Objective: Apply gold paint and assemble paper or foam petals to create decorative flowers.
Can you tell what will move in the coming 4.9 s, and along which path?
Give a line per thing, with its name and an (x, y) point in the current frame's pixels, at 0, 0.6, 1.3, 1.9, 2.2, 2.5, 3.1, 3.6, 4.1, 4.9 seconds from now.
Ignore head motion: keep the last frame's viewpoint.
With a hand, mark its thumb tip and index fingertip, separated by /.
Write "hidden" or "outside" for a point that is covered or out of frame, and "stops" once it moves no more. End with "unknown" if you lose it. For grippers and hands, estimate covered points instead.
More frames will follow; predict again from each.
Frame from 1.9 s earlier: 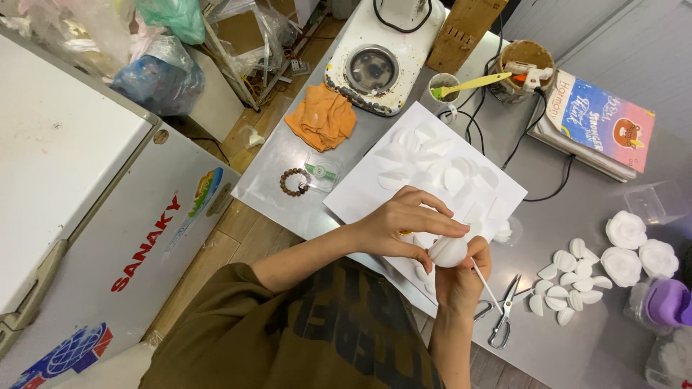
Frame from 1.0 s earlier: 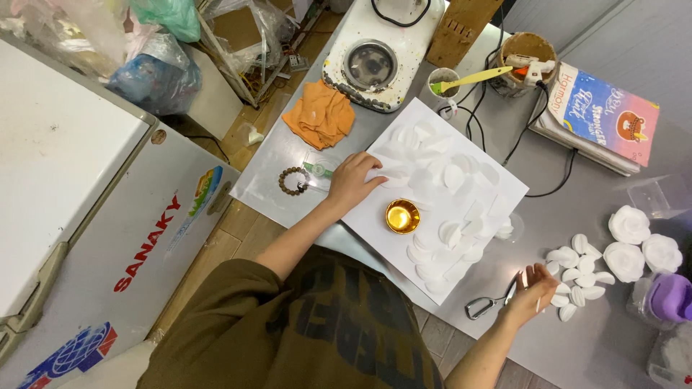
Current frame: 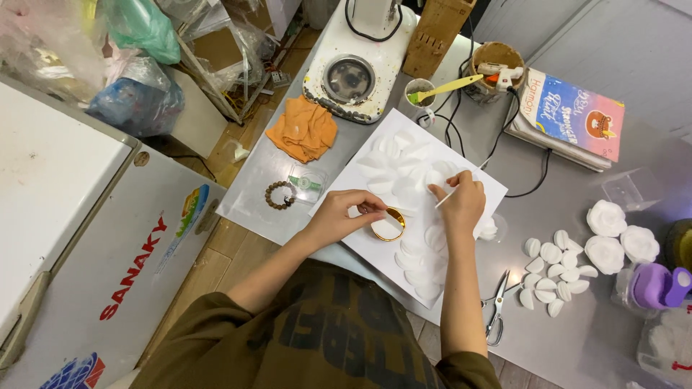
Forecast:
thin white paintbrush: (452, 192) (490, 199) (479, 214) (463, 217) (448, 221) (443, 221) (451, 224) (456, 239) (446, 251) (424, 227)
white folded petal piece: (395, 216) (394, 206) (396, 201) (414, 210) (413, 210) (411, 211) (419, 227) (417, 231) (417, 233) (384, 206)
white round petal: (438, 182) (450, 189) (431, 209) (422, 210) hidden hidden hidden hidden hidden hidden
left hand: (381, 217)/(383, 208) (385, 198)/(383, 193) (386, 192)/(384, 187) (402, 205)/(403, 195) (403, 203)/(410, 192) (406, 207)/(411, 195) (410, 242)/(414, 232) (403, 250)/(404, 230) (402, 253)/(409, 231) (372, 208)/(383, 190)
right hand: (432, 187)/(453, 186) (460, 188)/(478, 195) (449, 201)/(463, 199) (444, 213)/(444, 206) (426, 220)/(430, 202) (428, 218)/(426, 208) (430, 221)/(437, 211) (430, 233)/(434, 221) (416, 249)/(417, 243) (409, 212)/(409, 223)

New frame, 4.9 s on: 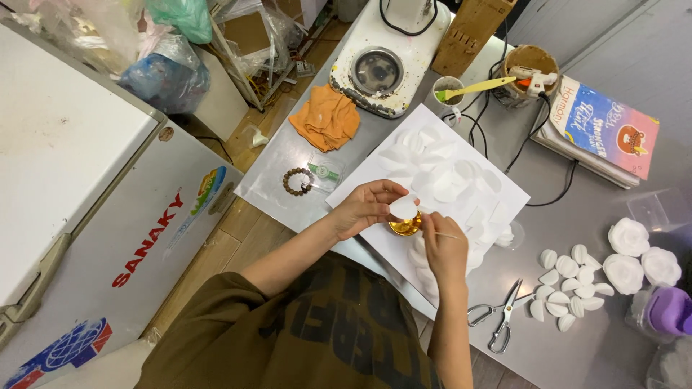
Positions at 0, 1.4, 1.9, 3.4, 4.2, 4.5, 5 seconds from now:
thin white paintbrush: (441, 232) (494, 241) (492, 232) (481, 254) (477, 256) (459, 252) (425, 236)
white folded petal piece: (403, 207) (419, 226) (420, 224) (436, 239) (437, 236) (438, 233) (398, 201)
white curved petal: hidden (468, 241) (469, 238) (441, 241) hidden hidden hidden
left hand: (392, 209)/(403, 191) (404, 231)/(413, 216) (408, 230)/(415, 213) (429, 241)/(435, 237) (435, 233)/(437, 216) (435, 230)/(450, 218) (393, 195)/(400, 188)
right hand: (428, 216)/(426, 228) (478, 233)/(486, 223) (447, 243)/(473, 216) (417, 254)/(456, 240) (419, 248)/(450, 247) (440, 237)/(439, 237) (419, 219)/(411, 225)

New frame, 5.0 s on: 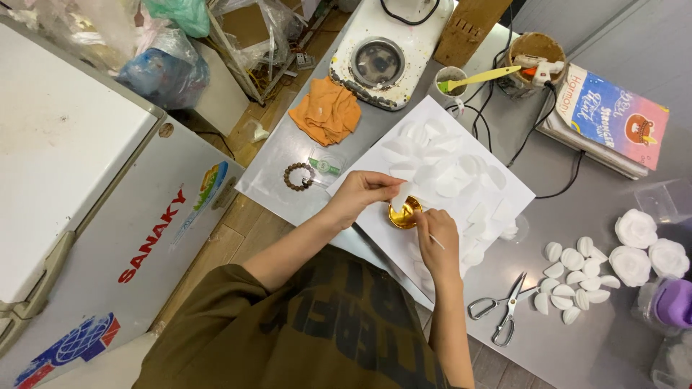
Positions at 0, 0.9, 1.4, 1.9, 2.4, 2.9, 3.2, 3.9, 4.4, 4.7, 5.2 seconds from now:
thin white paintbrush: (428, 231) (466, 269) (469, 248) (464, 254) (513, 279) (528, 293) (527, 281) (520, 260) (512, 263) (499, 265) (514, 270)
white folded petal piece: (401, 196) (413, 213) (431, 214) (451, 232) (506, 250) (521, 262) (515, 240) (492, 221) (485, 224) (477, 226) (476, 248)
white curved petal: hidden hidden hidden hidden hidden (478, 170) (477, 173) (495, 209) (484, 196) (475, 221) hidden
left hand: (395, 190)/(404, 183) (407, 206)/(418, 203) (419, 213)/(429, 203) (433, 225)/(435, 215) (469, 209)/(467, 199) (470, 173)/(475, 161) (472, 169)/(469, 165) (485, 209)/(477, 210) (483, 205)/(494, 197) (480, 219)/(483, 215) (477, 251)/(483, 243)
right hand: (422, 214)/(415, 220) (455, 254)/(444, 245) (456, 255)/(453, 225) (451, 236)/(454, 231) (511, 258)/(515, 261) (526, 267)/(530, 275) (519, 250)/(528, 261) (499, 225)/(519, 240) (490, 230)/(513, 243) (481, 236)/(499, 248) (479, 249)/(511, 253)

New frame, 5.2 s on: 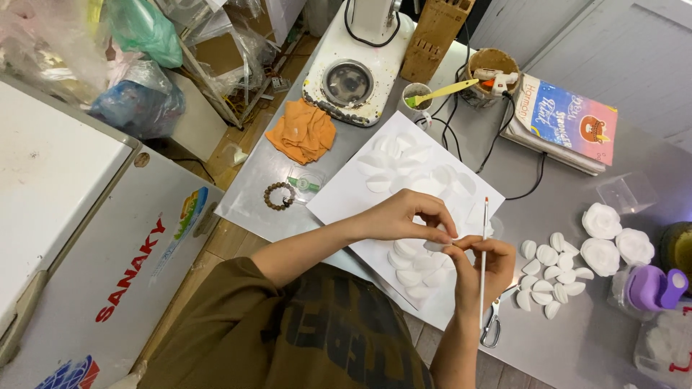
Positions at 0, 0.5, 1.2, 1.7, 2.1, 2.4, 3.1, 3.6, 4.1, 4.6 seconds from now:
thin white paintbrush: (483, 261) (469, 255) (455, 256) (457, 258) (460, 263) (458, 260) (499, 282) (522, 300) (517, 295) (490, 267)
white folded petal piece: (444, 242) (435, 228) (437, 222) (427, 241) (432, 244) (429, 239) (495, 266) (488, 259) stops
left hand: (446, 245)/(452, 238) (427, 231)/(423, 225) (423, 223)/(433, 208) (416, 270)/(449, 221) (415, 267)/(444, 217) (423, 264)/(445, 212) (375, 222)/(382, 190) (363, 186)/(363, 178) (369, 179)/(362, 178) (370, 186)/(365, 182)
right hand: (450, 245)/(480, 246) (441, 234)/(462, 237) (443, 230)/(439, 218) (433, 250)/(432, 230) (446, 255)/(436, 231) (437, 257)/(443, 221) (487, 267)/(516, 267) (537, 293)/(531, 281) (536, 283)/(524, 264) (493, 257)/(482, 241)

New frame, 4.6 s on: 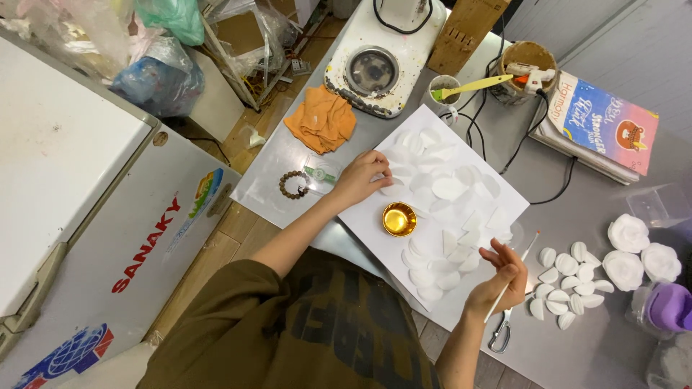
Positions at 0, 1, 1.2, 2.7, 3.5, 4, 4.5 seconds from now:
thin white paintbrush: (511, 277) (446, 246) (445, 266) (482, 275) (481, 264) (477, 263) (504, 271)
white round petal piece: (393, 182) (421, 228) (422, 246) (448, 242) (456, 253) (459, 256) (463, 250)
left hand: (390, 182)/(385, 178) (404, 234)/(401, 227) (418, 245)/(413, 230) (445, 230)/(443, 225) (447, 246)/(452, 243) (448, 237)/(463, 231) (437, 277)/(454, 257)
right hand: (517, 267)/(504, 248) (423, 242)/(429, 224) (420, 254)/(421, 243) (464, 258)/(462, 247) (463, 253)/(464, 253) (488, 271)/(467, 259) (469, 258)/(482, 248)

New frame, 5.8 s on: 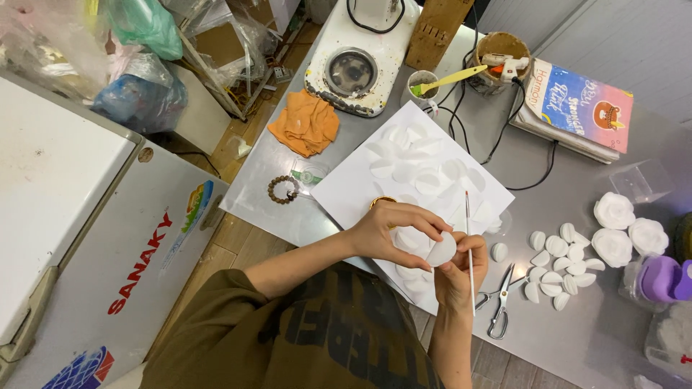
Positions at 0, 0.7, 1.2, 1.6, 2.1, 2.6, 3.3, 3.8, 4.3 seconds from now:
thin white paintbrush: (470, 254) (470, 254) (472, 256) (475, 256) (473, 257) (495, 267) (454, 226) (474, 277) (470, 286)
white round petal piece: (441, 250) (444, 250) (446, 251) (442, 242) (441, 249) (429, 234) (380, 209) (411, 249) (412, 239)
left hand: (427, 269)/(435, 241) (427, 267)/(438, 242) (426, 268)/(439, 244) (428, 259)/(433, 238) (426, 270)/(438, 250) (412, 248)/(432, 208) (361, 214)/(382, 178) (394, 254)/(411, 219) (398, 244)/(404, 220)
right hand: (444, 262)/(461, 249) (447, 262)/(460, 249) (448, 258)/(458, 249) (452, 255)/(462, 243) (449, 262)/(458, 249) (508, 278)/(482, 244) (450, 205)/(439, 212) (478, 276)/(452, 262) (451, 261)/(456, 258)

